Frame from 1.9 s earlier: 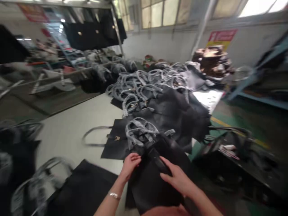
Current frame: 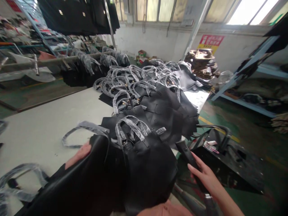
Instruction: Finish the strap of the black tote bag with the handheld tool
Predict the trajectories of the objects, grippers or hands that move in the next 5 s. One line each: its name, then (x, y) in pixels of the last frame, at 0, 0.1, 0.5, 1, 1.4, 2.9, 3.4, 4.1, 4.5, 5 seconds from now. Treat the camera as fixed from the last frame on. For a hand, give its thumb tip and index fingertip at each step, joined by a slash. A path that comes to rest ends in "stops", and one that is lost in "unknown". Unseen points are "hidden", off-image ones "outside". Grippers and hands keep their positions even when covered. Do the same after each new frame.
black handheld tool with hose: (193, 164) (194, 167) (178, 165) (166, 161) (161, 155) hidden hidden (168, 176) (163, 175) (157, 169)
black tote bag with buckle strap: hidden (108, 177) (146, 176) (145, 176) (145, 176) hidden hidden (149, 183) (148, 180) (147, 179)
right hand: (188, 163)/(190, 152) (189, 165)/(191, 154) (178, 169)/(177, 157) (163, 162)/(163, 151) (158, 157)/(160, 148) unknown

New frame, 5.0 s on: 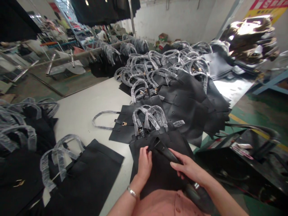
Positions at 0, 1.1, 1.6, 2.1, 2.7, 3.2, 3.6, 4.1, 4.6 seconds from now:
black handheld tool with hose: (172, 158) (179, 156) (176, 163) (177, 156) (187, 158) (181, 154) (162, 154) (159, 157) (162, 151)
left hand: (151, 151)/(150, 148) (155, 151)/(158, 153) (160, 153)/(158, 151) (159, 152)/(163, 152) (170, 152)/(167, 146) (169, 149)/(169, 145) (168, 160)/(170, 152) (168, 162)/(169, 151) (159, 150)/(157, 141)
right hand: (172, 163)/(170, 150) (178, 159)/(176, 147) (176, 167)/(173, 153) (174, 160)/(175, 149) (184, 163)/(185, 151) (177, 156)/(179, 147) (158, 158)/(159, 148) (155, 159)/(156, 150) (159, 158)/(162, 145)

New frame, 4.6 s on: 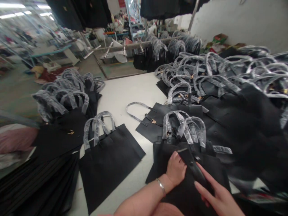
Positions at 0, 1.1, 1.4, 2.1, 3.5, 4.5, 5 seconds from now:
black handheld tool with hose: (198, 173) outside (231, 203) (207, 159) (209, 163) (173, 156) (165, 156)
black tote bag with buckle strap: (187, 183) (153, 167) (109, 161) stops
left hand: (188, 167)/(188, 156) (147, 140)/(141, 139) unknown
right hand: (195, 180)/(197, 164) outside/(248, 212) (230, 205)/(228, 190) (203, 156)/(204, 151) (208, 161)/(205, 153) (169, 156)/(169, 148) (160, 156)/(161, 148)

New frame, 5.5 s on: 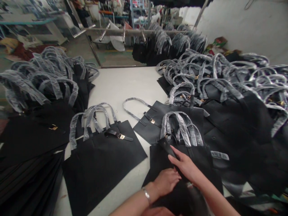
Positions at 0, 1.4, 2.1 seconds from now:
black handheld tool with hose: (173, 156) (162, 161) (154, 155)
left hand: (171, 174)/(174, 175) (153, 143)/(151, 142) (156, 145)/(153, 139)
right hand: (168, 155)/(169, 146) (158, 162)/(158, 153) (152, 157)/(153, 148)

